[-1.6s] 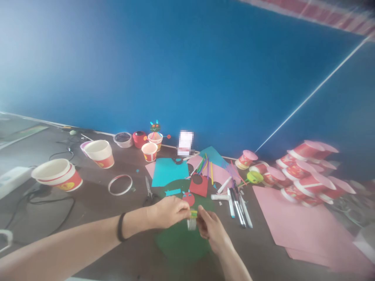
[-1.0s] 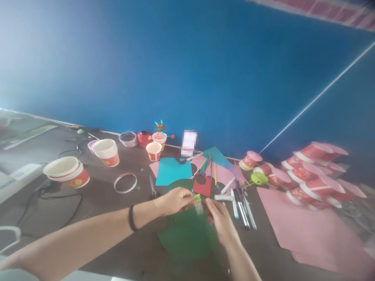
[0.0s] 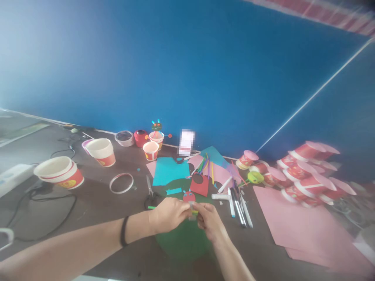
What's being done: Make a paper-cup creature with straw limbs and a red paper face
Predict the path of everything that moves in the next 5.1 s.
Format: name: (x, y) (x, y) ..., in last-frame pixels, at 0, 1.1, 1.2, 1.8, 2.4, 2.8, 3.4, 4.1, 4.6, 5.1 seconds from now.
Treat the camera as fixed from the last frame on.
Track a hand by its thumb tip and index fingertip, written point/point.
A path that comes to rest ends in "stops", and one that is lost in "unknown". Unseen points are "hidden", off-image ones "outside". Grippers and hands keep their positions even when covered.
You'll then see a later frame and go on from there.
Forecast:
small roll of clear tape: (192, 212) (196, 221) (196, 222) (197, 218) (195, 213) (194, 210) (196, 213) (195, 219) (194, 223) (191, 227)
left hand: (189, 213)/(186, 218) (195, 208)/(185, 221) (195, 210)/(185, 223) (197, 213)/(189, 225) (197, 216)/(189, 228) (196, 215)/(187, 228) (192, 207)/(185, 215) (195, 214)/(188, 219) (193, 211)/(184, 216) (185, 215)/(192, 211)
right hand: (194, 201)/(202, 213) (198, 212)/(191, 203) (194, 214)/(189, 206) (193, 213)/(191, 208) (194, 213)/(191, 205) (195, 209)/(190, 202) (199, 209)/(193, 201) (199, 215)/(187, 206) (195, 214)/(197, 217) (193, 213)/(197, 221)

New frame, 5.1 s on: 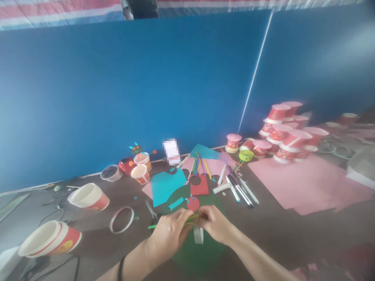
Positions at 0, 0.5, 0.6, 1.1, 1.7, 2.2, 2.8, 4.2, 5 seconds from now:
bundle of green and yellow straws: (187, 221) (189, 225) (187, 224) (172, 223) (173, 222) (173, 222) (189, 224) (186, 229) (182, 207)
small roll of clear tape: (199, 235) (197, 237) (197, 237) (195, 236) (193, 235) (195, 239) (197, 232) (198, 246) (188, 232)
left hand: (189, 225)/(195, 218) (185, 226)/(194, 218) (181, 226)/(194, 217) (178, 226)/(186, 223) (178, 225)/(185, 223) (176, 224)/(183, 224) (182, 228)/(184, 231) (188, 234)/(189, 235) (189, 234)/(188, 231)
right hand: (197, 220)/(203, 226) (195, 221)/(204, 227) (195, 221)/(204, 226) (196, 217)/(200, 223) (200, 227)/(198, 229) (203, 239)/(203, 240) (203, 227)/(190, 222) (200, 226)/(200, 232) (199, 219)/(203, 226)

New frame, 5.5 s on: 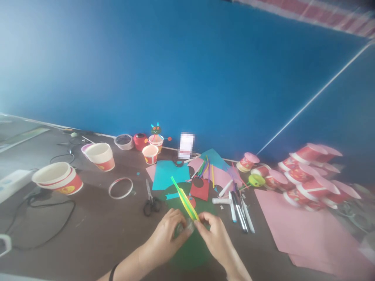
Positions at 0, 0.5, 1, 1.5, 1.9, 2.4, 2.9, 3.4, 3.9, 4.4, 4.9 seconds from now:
bundle of green and yellow straws: (186, 201) (188, 195) (181, 194) (179, 194) (175, 200) (174, 200) (170, 204) (167, 206) stops
small roll of clear tape: (186, 228) (188, 222) (182, 220) (186, 221) (185, 224) (184, 228) (183, 233) (179, 237) (179, 232) (177, 232) (178, 227)
left hand: (190, 228)/(185, 233) (190, 224)/(184, 233) (187, 219)/(179, 230) (185, 221)/(188, 224) (190, 218)/(196, 213) (187, 224)/(188, 225) (186, 223)/(187, 218) (187, 221)/(185, 209) (185, 222)/(186, 213) (187, 218)/(185, 211) (185, 213)/(183, 212)
right hand: (197, 221)/(197, 227) (195, 215)/(198, 224) (192, 210)/(193, 220) (194, 212)/(194, 218) (192, 219)/(188, 217) (193, 222)/(186, 220) (193, 218)/(187, 213) (194, 214)/(192, 215) (195, 214)/(193, 225) (192, 215)/(188, 225) (190, 221)/(188, 216)

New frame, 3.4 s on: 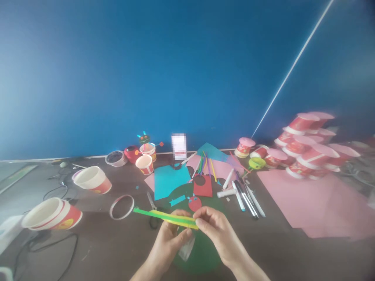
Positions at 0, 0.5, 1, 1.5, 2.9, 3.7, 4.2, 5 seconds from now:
bundle of green and yellow straws: (168, 218) (167, 219) (166, 217) (165, 217) (174, 224) (186, 228) (159, 243) (143, 233)
small roll of clear tape: (186, 247) (184, 243) (182, 243) (183, 237) (198, 234) (182, 246) (170, 254) (155, 201)
black-handled scissors: (154, 209) (154, 209) (154, 209) (154, 209) (154, 209) (154, 209) (154, 209) (177, 212)
left hand: (191, 229)/(188, 215) (189, 230)/(189, 220) (191, 225)/(188, 218) (187, 220)/(186, 219) (158, 196)/(158, 184) (194, 229)/(188, 234) (167, 247)/(159, 254) (145, 206)/(144, 205)
right hand: (196, 219)/(196, 221) (197, 219)/(197, 231) (194, 221)/(193, 232) (195, 227)/(192, 222) (197, 220)/(202, 227) (195, 233)/(200, 235) (173, 221)/(174, 224) (176, 221)/(178, 227)

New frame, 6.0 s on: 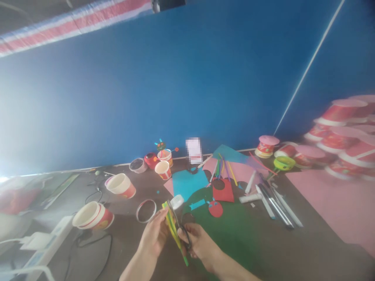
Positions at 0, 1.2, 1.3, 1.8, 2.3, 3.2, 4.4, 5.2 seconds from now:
bundle of green and yellow straws: (175, 231) (197, 241) (203, 240) (222, 243) (215, 240) (210, 240) (214, 232) (222, 230)
small roll of clear tape: (176, 202) (167, 197) stops
left hand: (170, 209)/(169, 210) (196, 214)/(193, 217) (203, 216)/(200, 217) (228, 227)/(224, 225) (227, 233)/(226, 233) (228, 253)/(232, 263) (227, 253)/(234, 264) (112, 202)/(95, 199)

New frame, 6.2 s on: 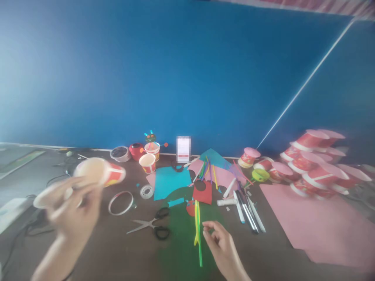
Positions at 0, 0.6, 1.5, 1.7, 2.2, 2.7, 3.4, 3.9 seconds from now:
black-handled scissors: (149, 224) (149, 224) (149, 224) (149, 224) (149, 224) (152, 226) (169, 229) (171, 227)
red and white paper cup: (101, 173) (175, 178) (173, 180) (169, 184) (142, 195) (134, 211) (133, 200) (137, 199)
left hand: (117, 186)/(113, 187) (180, 185)/(169, 167) (178, 176)/(167, 161) (168, 175)/(163, 165) (137, 186)/(137, 174) (127, 202)/(128, 186) (119, 189)/(134, 184) (123, 189)/(138, 183)
right hand: (205, 231)/(203, 228) (212, 234)/(209, 232) (229, 224)/(226, 221) (231, 223)/(228, 221) (203, 229)/(204, 216) (173, 229)/(168, 219) (186, 239)/(178, 234) (186, 242)/(180, 237)

